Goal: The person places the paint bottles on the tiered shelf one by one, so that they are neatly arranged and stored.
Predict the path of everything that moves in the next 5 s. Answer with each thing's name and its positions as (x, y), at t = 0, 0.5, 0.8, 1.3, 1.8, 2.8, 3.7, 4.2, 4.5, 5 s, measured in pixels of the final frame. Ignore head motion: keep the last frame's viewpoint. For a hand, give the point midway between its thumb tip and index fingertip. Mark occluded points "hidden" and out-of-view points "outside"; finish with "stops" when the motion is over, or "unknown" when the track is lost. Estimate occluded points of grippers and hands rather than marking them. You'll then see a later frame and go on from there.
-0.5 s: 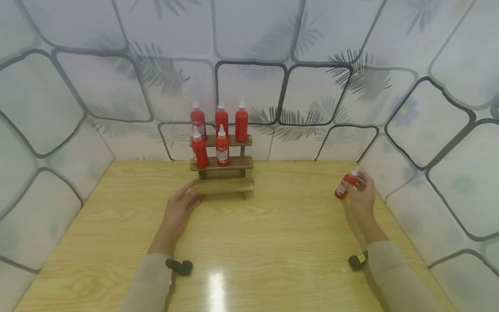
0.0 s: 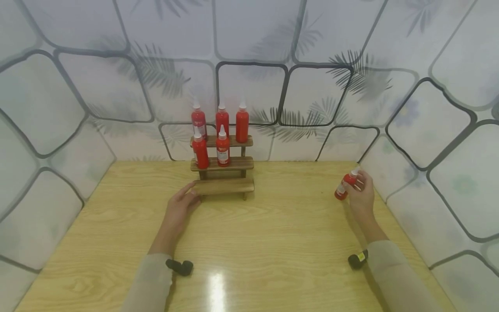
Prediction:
red paint bottle: (346, 185) (337, 181) (327, 178) (309, 169) (285, 160) (250, 152) (244, 148) stops
left hand: (195, 186) (195, 186) (195, 187) (195, 187) (195, 187) (195, 187) (195, 187) (183, 184) (171, 180) (164, 183)
right hand: (349, 176) (339, 172) (330, 168) (313, 159) (287, 150) (251, 142) (247, 140) (291, 158) (309, 166) (313, 176)

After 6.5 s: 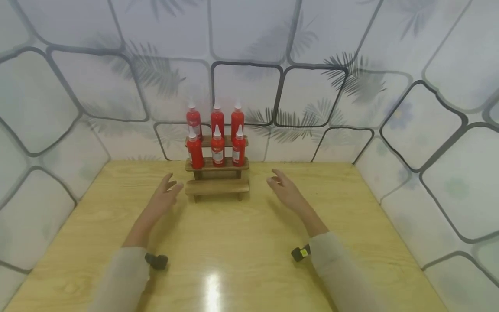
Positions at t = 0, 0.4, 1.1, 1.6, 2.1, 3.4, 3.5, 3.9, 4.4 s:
red paint bottle: (239, 149) (239, 149) (239, 149) (280, 147) (231, 164) (188, 185) stops
red paint bottle: (195, 151) (195, 151) (195, 151) (248, 145) (212, 170) (148, 191) stops
red paint bottle: (218, 149) (218, 149) (218, 149) (267, 146) (218, 156) (176, 172) (176, 172) (176, 172) hidden
red paint bottle: (193, 121) (193, 121) (193, 121) (193, 121) (193, 121) (193, 121) (193, 121) (250, 119) (191, 152)
red paint bottle: (218, 120) (218, 120) (218, 120) (218, 120) (218, 120) (218, 120) (218, 120) (267, 124) (205, 150)
red paint bottle: (237, 121) (237, 121) (237, 121) (237, 121) (237, 121) (237, 121) (237, 121) (282, 125) (227, 161)
left hand: (178, 177) (195, 179) (238, 174) (251, 140) (220, 154) (154, 146) (183, 134) (254, 118) (213, 137)
right hand: (271, 174) (245, 180) (286, 180) (279, 144) (224, 160) (276, 131) unknown

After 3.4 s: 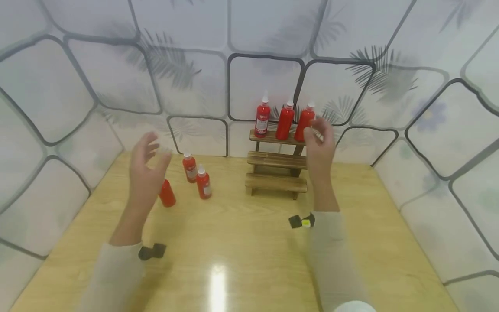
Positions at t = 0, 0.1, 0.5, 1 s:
red paint bottle: (262, 119) (262, 119) (266, 116) (202, 148)
red paint bottle: (285, 122) (285, 122) (285, 122) (219, 147)
red paint bottle: (304, 124) (304, 124) (301, 123) (243, 160)
left hand: (168, 141) (198, 130) (271, 114) (228, 134)

